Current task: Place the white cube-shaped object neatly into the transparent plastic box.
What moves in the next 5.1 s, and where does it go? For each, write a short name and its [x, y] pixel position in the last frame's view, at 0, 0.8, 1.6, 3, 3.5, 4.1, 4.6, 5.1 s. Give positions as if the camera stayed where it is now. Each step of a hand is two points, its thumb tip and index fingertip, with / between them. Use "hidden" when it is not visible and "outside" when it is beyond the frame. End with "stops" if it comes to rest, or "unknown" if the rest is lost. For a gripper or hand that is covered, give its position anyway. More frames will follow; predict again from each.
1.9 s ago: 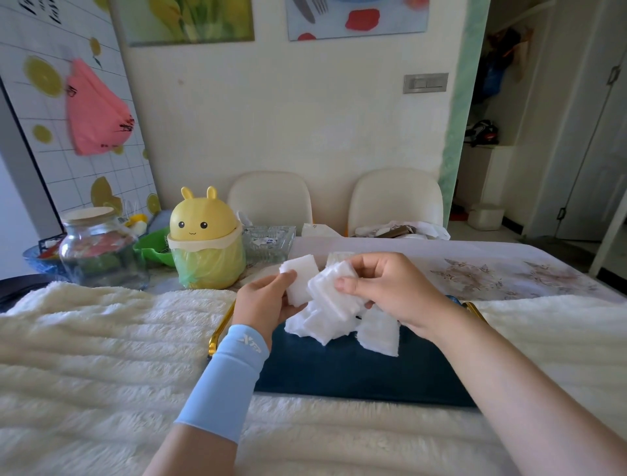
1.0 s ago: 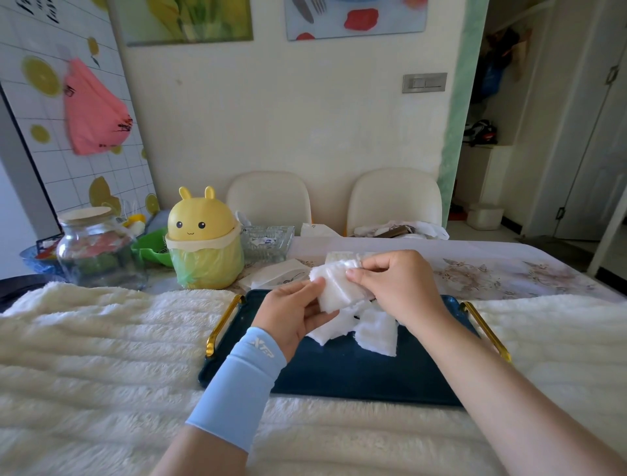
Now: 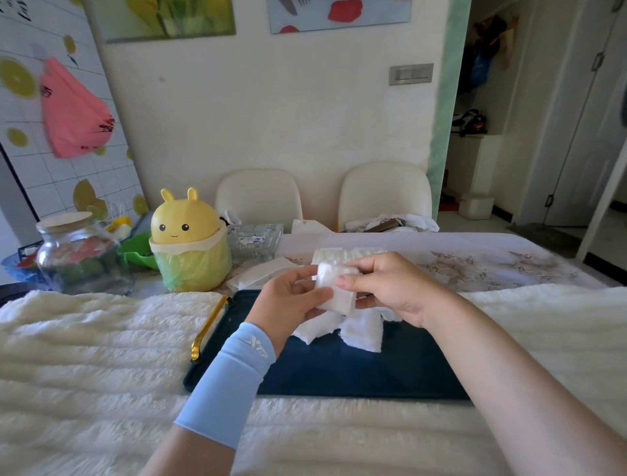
stack of white cotton pads: [336, 288] [389, 245] [372, 259] hidden hidden hidden hidden hidden
stack of white cotton pads: hidden [388, 312] [388, 312] [388, 312] [388, 312] [381, 276] [324, 264] [326, 268]
left hand: [330, 293]/[327, 272] [375, 259]/[373, 266] [365, 268]/[366, 266] [351, 267]/[352, 252] [361, 265]/[372, 265] [381, 279]/[369, 266] [314, 264]/[319, 267] [315, 271]/[323, 272]
right hand: [338, 283]/[333, 279] [392, 241]/[392, 239] [385, 269]/[390, 254] [361, 261]/[364, 248] [381, 297]/[376, 288] [374, 270]/[376, 267] [353, 288]/[356, 285] [355, 314]/[356, 298]

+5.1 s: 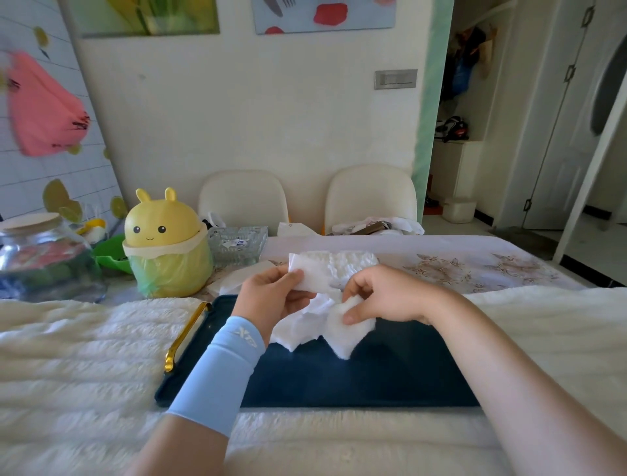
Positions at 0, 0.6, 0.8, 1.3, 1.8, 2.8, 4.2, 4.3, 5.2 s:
stack of white cotton pads: [310, 271] [309, 275] [308, 274] [304, 269] [316, 270] [325, 280] [305, 275] [309, 274] [327, 279]
white cotton pad: [347, 332] [347, 342] [347, 345] [347, 345] [347, 345] [347, 345] [339, 260] [331, 260] hidden
left hand: [299, 275]/[306, 276] [298, 278]/[304, 280] [296, 277]/[304, 279] [294, 274]/[298, 270] [309, 271]/[317, 273] [313, 285]/[312, 268] [298, 272]/[300, 274] [300, 272]/[304, 273] [326, 284]/[327, 279]
right hand: [340, 319]/[341, 302] [351, 334]/[337, 323] [348, 305]/[347, 317] [343, 258]/[333, 258] [354, 252]/[348, 249] [331, 274]/[324, 274] [342, 258]/[331, 260] [334, 259]/[326, 258] [324, 275]/[333, 246]

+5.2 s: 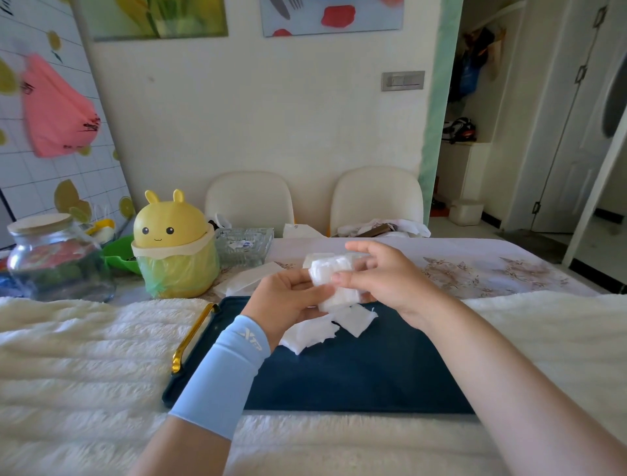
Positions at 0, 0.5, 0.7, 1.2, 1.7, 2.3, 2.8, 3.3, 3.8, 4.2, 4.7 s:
stack of white cotton pads: [334, 282] [350, 271] [382, 234] [387, 250] [373, 269] hidden hidden hidden hidden hidden hidden
stack of white cotton pads: [356, 319] [356, 319] [356, 319] [356, 319] [356, 319] [356, 319] [356, 319] [356, 319] [356, 319] [356, 319] [364, 308]
left hand: [333, 287]/[333, 282] [339, 263]/[335, 248] [343, 236]/[345, 231] [374, 265]/[362, 271] [354, 277]/[347, 273] [357, 275]/[357, 272] [352, 276]/[354, 265] [347, 264]/[347, 253] [335, 271]/[332, 254] [321, 267]/[326, 271] [330, 308]/[329, 291]
right hand: [331, 278]/[340, 249] [350, 270]/[346, 265] [380, 234]/[380, 229] [392, 250]/[392, 250] [375, 274]/[382, 266] [368, 273]/[369, 269] [380, 253]/[376, 273] [381, 245]/[374, 253] [342, 267]/[353, 252] [363, 265]/[358, 275] [360, 310]/[360, 305]

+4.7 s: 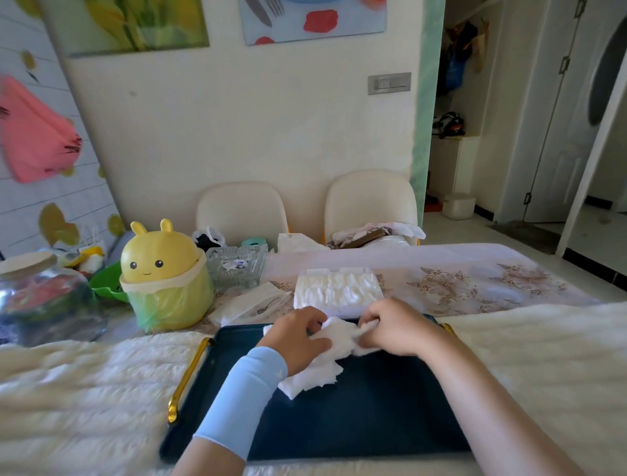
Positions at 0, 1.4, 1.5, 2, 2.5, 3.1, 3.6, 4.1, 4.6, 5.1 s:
stack of white cotton pads: [362, 337] [258, 301] [263, 300] [313, 309] [314, 309] [282, 305] [283, 303] [287, 305] [302, 305] [316, 303]
left hand: [328, 338]/[326, 319] [249, 299]/[254, 303] [254, 296]/[259, 301] [299, 299]/[307, 305] [300, 286]/[317, 301] [281, 302]/[279, 301] [277, 295]/[271, 296] [281, 297]/[281, 301] [298, 298]/[301, 299] [305, 297]/[320, 299]
right hand: [359, 339]/[359, 333] [283, 332]/[289, 322] [300, 321]/[306, 313] [322, 307]/[317, 294] [311, 299]/[314, 296] [327, 349]/[304, 329] [324, 299]/[326, 299] [328, 322]/[331, 321] [323, 287]/[326, 285] [309, 290]/[315, 288]

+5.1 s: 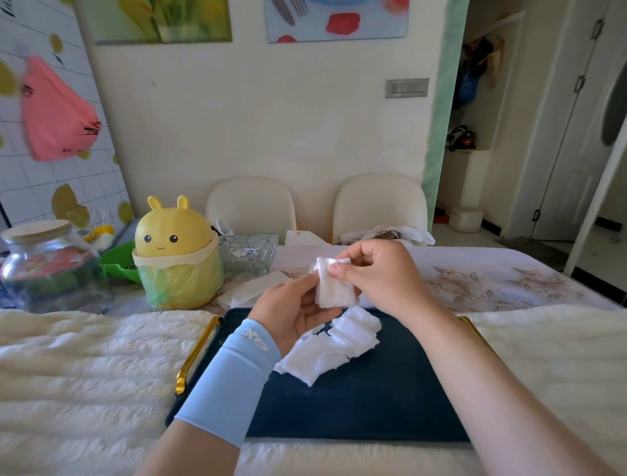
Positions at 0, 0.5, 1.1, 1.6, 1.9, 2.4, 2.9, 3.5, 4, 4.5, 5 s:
stack of white cotton pads: [334, 283] [339, 273] [297, 287] [290, 285] [312, 282] [319, 280] [335, 280] [402, 223] [394, 244] [387, 258] [379, 268]
left hand: [324, 275]/[338, 279] [335, 299]/[345, 280] [294, 281]/[294, 285] [287, 279]/[289, 279] [300, 277]/[302, 279] [302, 261]/[320, 270] [330, 264]/[335, 269] [380, 246]/[386, 243] [382, 262]/[377, 271] [381, 275]/[368, 271] [365, 277]/[359, 273]
right hand: [329, 268]/[335, 266] [337, 253]/[338, 251] [332, 295]/[327, 291] [313, 294]/[311, 284] [329, 279]/[328, 273] [316, 273]/[328, 276] [336, 277]/[331, 267] [402, 214]/[404, 222] [405, 236]/[396, 250] [382, 254]/[397, 264] [387, 274]/[396, 262]

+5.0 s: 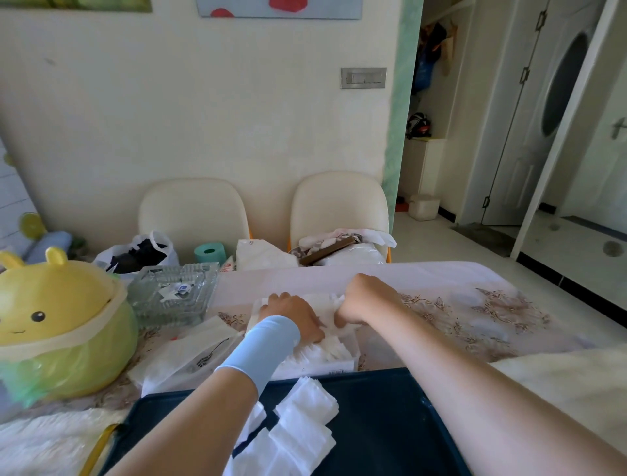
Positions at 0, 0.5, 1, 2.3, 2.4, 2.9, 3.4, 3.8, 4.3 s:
white cotton pad: [253, 420] [253, 420] [253, 420] [253, 420] [253, 420] [224, 421] [247, 371] [267, 369] [270, 356]
left hand: [319, 327]/[313, 317] [328, 328]/[323, 318] [321, 336]/[313, 307] [260, 332]/[277, 326] [239, 351]/[248, 357] [208, 406]/[202, 372] [241, 385]/[240, 376] [242, 374]/[240, 381] [225, 362]/[224, 373]
right hand: [344, 322]/[355, 308] [329, 318]/[341, 311] [347, 290]/[353, 310] [301, 329]/[286, 323] [276, 356]/[263, 359] [225, 414]/[238, 406] [254, 375]/[250, 374] [268, 361]/[267, 364] [293, 341]/[294, 351]

